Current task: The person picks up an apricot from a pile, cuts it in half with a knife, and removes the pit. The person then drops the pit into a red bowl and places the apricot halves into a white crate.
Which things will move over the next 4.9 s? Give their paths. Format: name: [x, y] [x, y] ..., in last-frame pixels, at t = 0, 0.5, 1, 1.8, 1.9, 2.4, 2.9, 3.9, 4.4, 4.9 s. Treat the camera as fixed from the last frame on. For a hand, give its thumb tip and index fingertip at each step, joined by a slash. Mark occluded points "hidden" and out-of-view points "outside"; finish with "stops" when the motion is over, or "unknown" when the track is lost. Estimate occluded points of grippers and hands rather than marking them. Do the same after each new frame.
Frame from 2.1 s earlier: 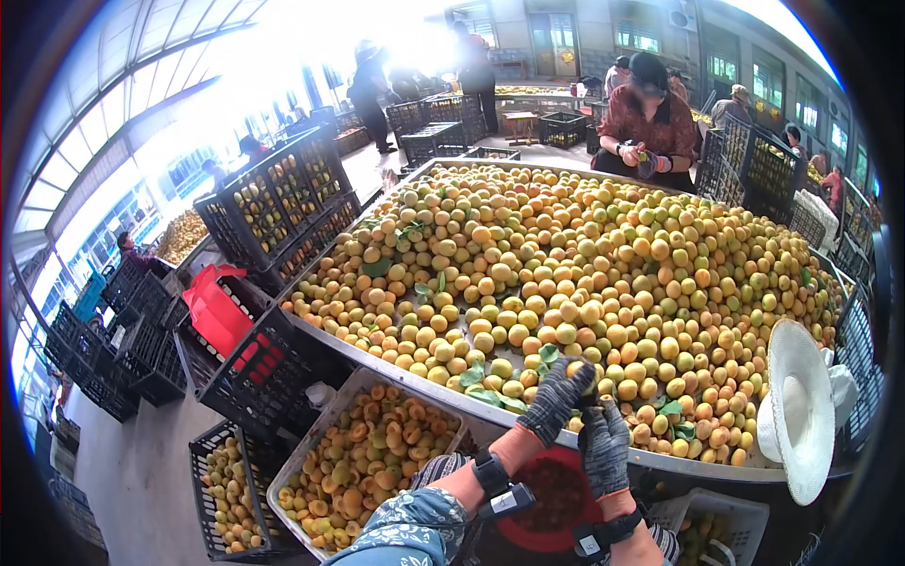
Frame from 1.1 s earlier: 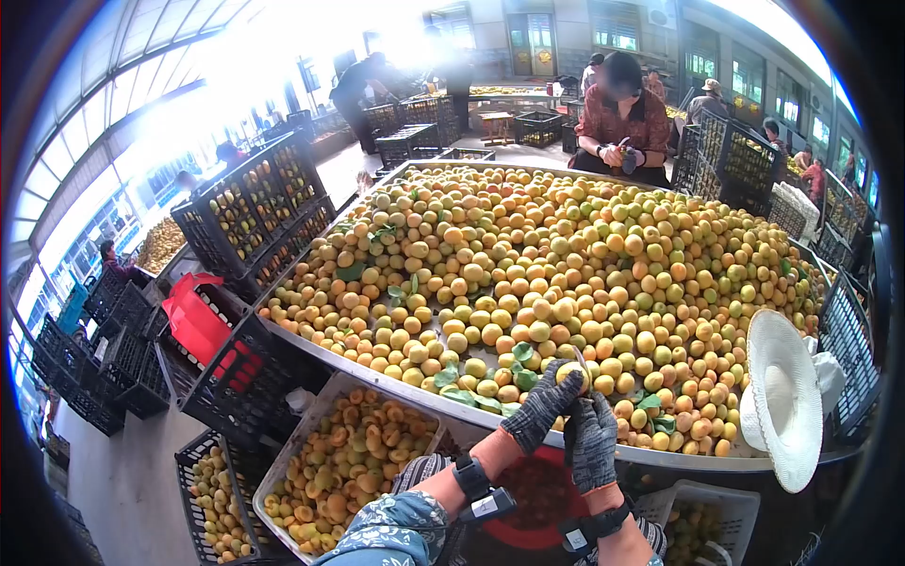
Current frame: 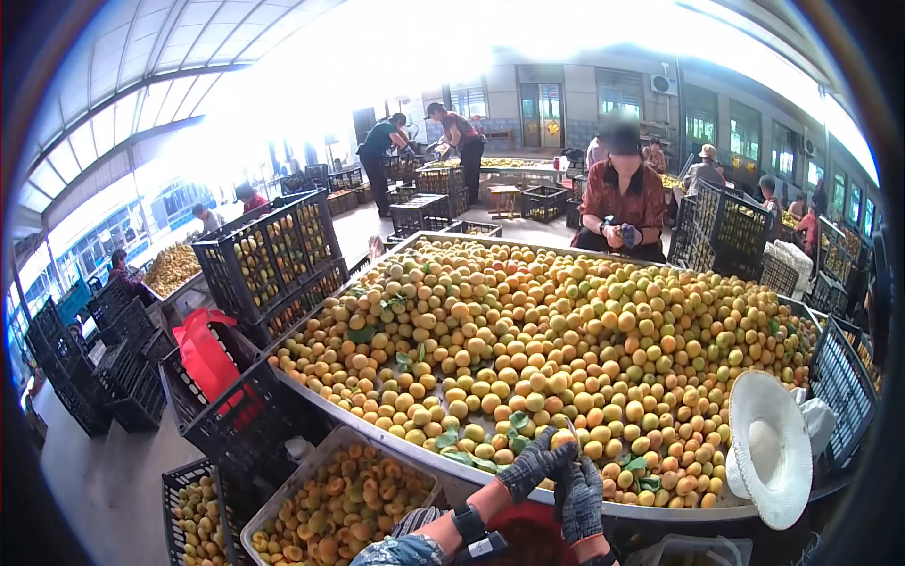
small curved knife with red handle: [574, 436] [574, 438] [575, 441] [568, 444] [565, 448] [567, 455] [559, 457] [562, 444] [552, 449] [551, 454]
left hand: [571, 444]/[567, 432] [569, 439]/[570, 437] [562, 435]/[572, 435] [558, 428]/[562, 425] [551, 421]/[557, 423] [554, 426]/[561, 431] [559, 436]/[559, 439] [565, 437]/[569, 433] [542, 425]/[550, 422] [550, 430]/[553, 427]
right hand: [572, 460]/[566, 461] [571, 463]/[566, 459] [569, 467]/[564, 459] [559, 471]/[558, 461] [558, 469]/[557, 462] [559, 471]/[568, 464] [550, 468]/[547, 460] [561, 467]/[571, 456] [553, 469]/[560, 455] [547, 464]/[550, 456]

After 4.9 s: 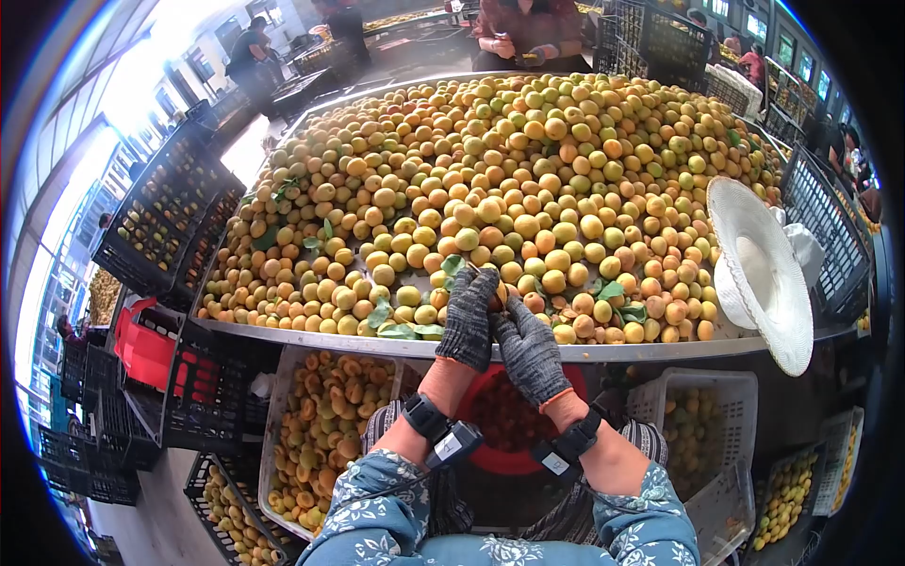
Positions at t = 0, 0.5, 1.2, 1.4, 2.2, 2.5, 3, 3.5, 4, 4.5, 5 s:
small curved knife with red handle: [499, 301] [520, 312] [536, 277] [539, 276] [552, 287] [534, 297] [538, 288] [554, 285] [530, 292] [545, 294] [550, 294]
apricot (whole, then its pit half): [495, 294] [508, 306] [518, 306] [521, 318] [529, 315] [520, 318] [524, 322] [530, 320] [518, 326] hidden hidden
left hand: [486, 271]/[490, 267] [506, 294]/[513, 292] [509, 282]/[525, 283] [516, 289]/[530, 295] [521, 282]/[540, 293] [515, 280]/[533, 288] [518, 289]/[537, 287] [534, 314]/[537, 312] [512, 291]/[530, 294] [514, 312]/[525, 306] [549, 338]/[545, 323]
right hand: [498, 316]/[500, 304] [514, 349]/[505, 335] [525, 298]/[529, 282] [528, 299]/[530, 281] [545, 300]/[549, 282] [532, 310]/[536, 283] [534, 307]/[533, 287] [541, 310]/[541, 295] [527, 316]/[537, 285] [539, 312]/[546, 294] [541, 312]/[556, 293]

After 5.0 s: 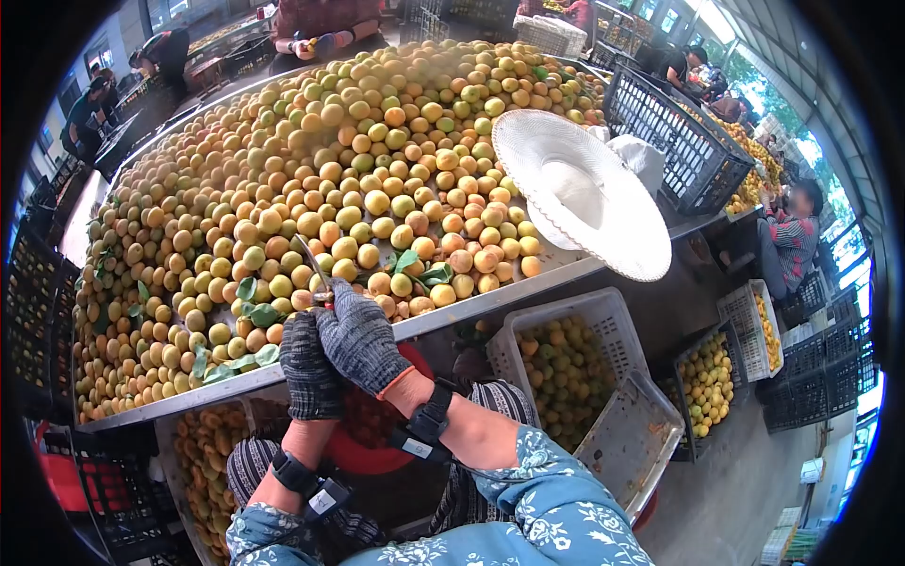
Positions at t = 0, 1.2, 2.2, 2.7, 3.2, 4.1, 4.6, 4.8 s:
small curved knife with red handle: [322, 287] [341, 279] [348, 259] [337, 264] [176, 418] outside outside outside
apricot (whole, then its pit half): hidden [322, 314] [272, 300] [253, 301] [113, 461] outside outside outside
apricot half: hidden hidden [326, 296] [316, 302] [180, 456] hidden hidden hidden
left hand: [340, 332]/[330, 318] [329, 325]/[326, 311] [261, 299]/[281, 292] [226, 292]/[255, 293] [96, 460]/[110, 455] outside outside outside
right hand: [317, 310]/[332, 284] [323, 295]/[334, 292] [332, 278]/[329, 276] [321, 282]/[319, 279] [180, 444]/[175, 430] outside/[199, 565] outside outside

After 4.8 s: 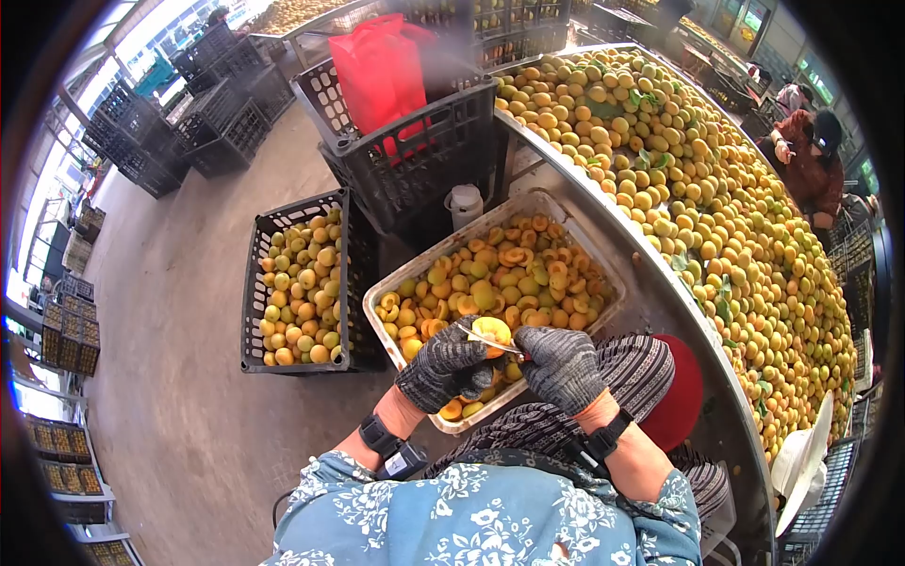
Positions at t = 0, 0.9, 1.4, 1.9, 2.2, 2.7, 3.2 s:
small curved knife with red handle: [509, 348] [551, 331] [513, 344] [517, 338] [549, 307] [597, 286] [733, 298]
apricot (whole, then its pit half): [489, 335] [500, 347] [502, 336] [497, 333] [486, 321] [516, 336] [605, 354]
left hand: [488, 344]/[498, 339] [495, 368]/[507, 358] [506, 351]/[507, 337] [495, 348]/[501, 336] [491, 331]/[492, 312] [513, 327]/[515, 317] [621, 357]/[612, 337]
right hand: [530, 359]/[528, 347] [557, 340]/[555, 329] [533, 348]/[535, 341] [537, 344]/[536, 336] [552, 327]/[552, 317] [563, 305]/[562, 302] [693, 296]/[691, 284]

